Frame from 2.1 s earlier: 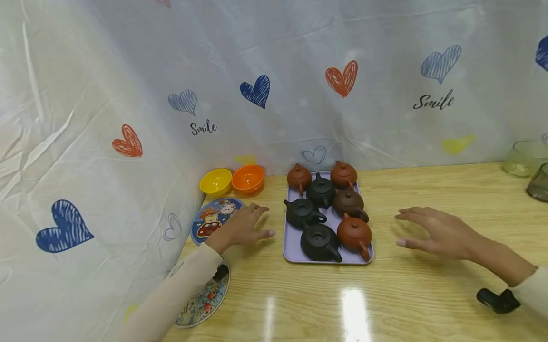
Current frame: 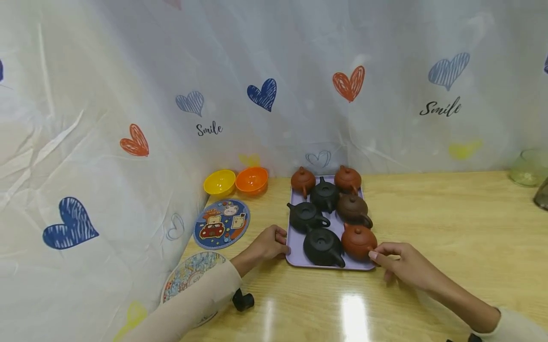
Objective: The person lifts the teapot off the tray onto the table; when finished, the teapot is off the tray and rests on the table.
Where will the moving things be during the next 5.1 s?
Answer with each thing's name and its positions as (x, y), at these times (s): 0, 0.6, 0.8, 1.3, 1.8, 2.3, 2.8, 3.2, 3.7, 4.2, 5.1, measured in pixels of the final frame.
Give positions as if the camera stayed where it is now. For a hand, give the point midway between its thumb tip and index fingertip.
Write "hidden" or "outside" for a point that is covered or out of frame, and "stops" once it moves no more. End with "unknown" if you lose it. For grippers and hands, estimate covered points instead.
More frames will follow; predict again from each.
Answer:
wide red clay teapot: (359, 241) (361, 247) (361, 250) (378, 234) (390, 217) (396, 194) (391, 185) (385, 182) (382, 179) stops
right hand: (367, 258) (377, 258) (380, 261) (398, 244) (410, 218) (414, 195) (406, 185) (397, 182) (395, 175) (394, 174) (411, 184)

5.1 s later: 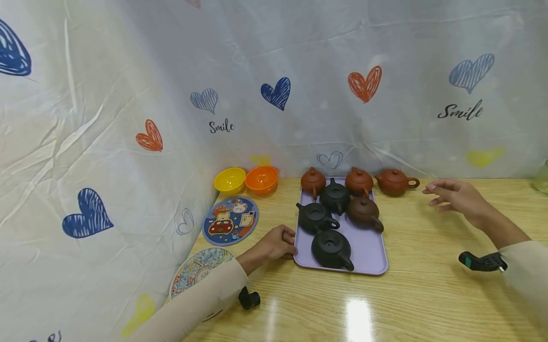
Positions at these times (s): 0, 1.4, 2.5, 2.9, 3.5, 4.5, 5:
dark brown clay teapot: (362, 212) (362, 211) (367, 219) (371, 222) (385, 219) (401, 212) (403, 207)
right hand: (426, 189) (374, 226) (379, 223) (386, 224) (403, 221) (423, 211) (426, 206)

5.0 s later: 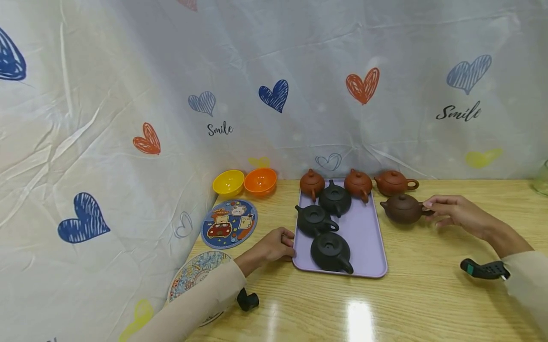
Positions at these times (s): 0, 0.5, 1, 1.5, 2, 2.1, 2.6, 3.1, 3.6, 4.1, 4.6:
right hand: (425, 208) (422, 206) (419, 211) (430, 199) (419, 208) (413, 213) (383, 237) (352, 260) (344, 269) (349, 266) (354, 263)

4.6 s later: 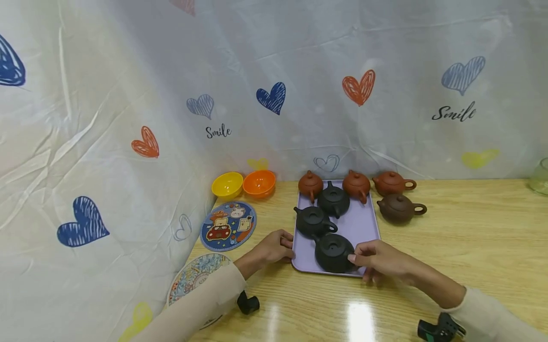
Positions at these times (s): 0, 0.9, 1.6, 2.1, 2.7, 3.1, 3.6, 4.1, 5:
wide black clay teapot: (335, 253) (344, 248) (356, 238) (369, 235) (388, 233) (399, 235) (408, 237) (407, 241) (407, 241)
right hand: (353, 263) (365, 253) (377, 244) (394, 239) (415, 235) (424, 235) (435, 238) (433, 242) (429, 236)

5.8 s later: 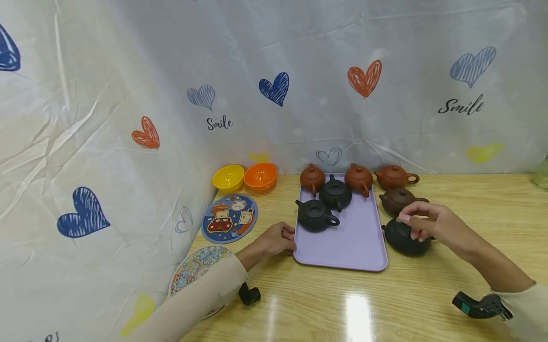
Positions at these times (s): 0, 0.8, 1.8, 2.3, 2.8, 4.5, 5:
black clay teapot: (314, 216) (314, 216) (315, 216) (318, 218) (327, 212) (406, 271) (423, 281)
right hand: (401, 219) (339, 222) (326, 224) (330, 223) (343, 219) (441, 275) (455, 282)

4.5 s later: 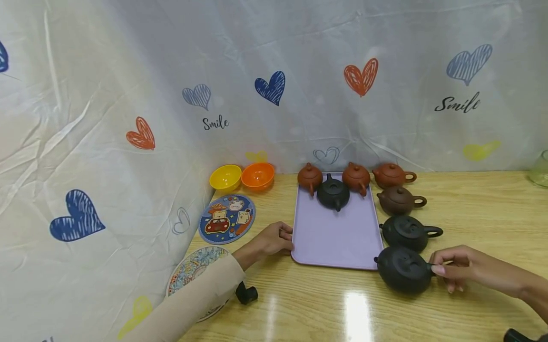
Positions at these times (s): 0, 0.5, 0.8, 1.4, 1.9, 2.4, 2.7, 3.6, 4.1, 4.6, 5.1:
black clay teapot: (403, 270) (420, 279) stops
round black clay teapot: (333, 194) (333, 194) (333, 194) (333, 194) (333, 194) (332, 192) (332, 192) (336, 194) (344, 192) (375, 184) (419, 173)
right hand: (438, 273) (453, 281) unknown

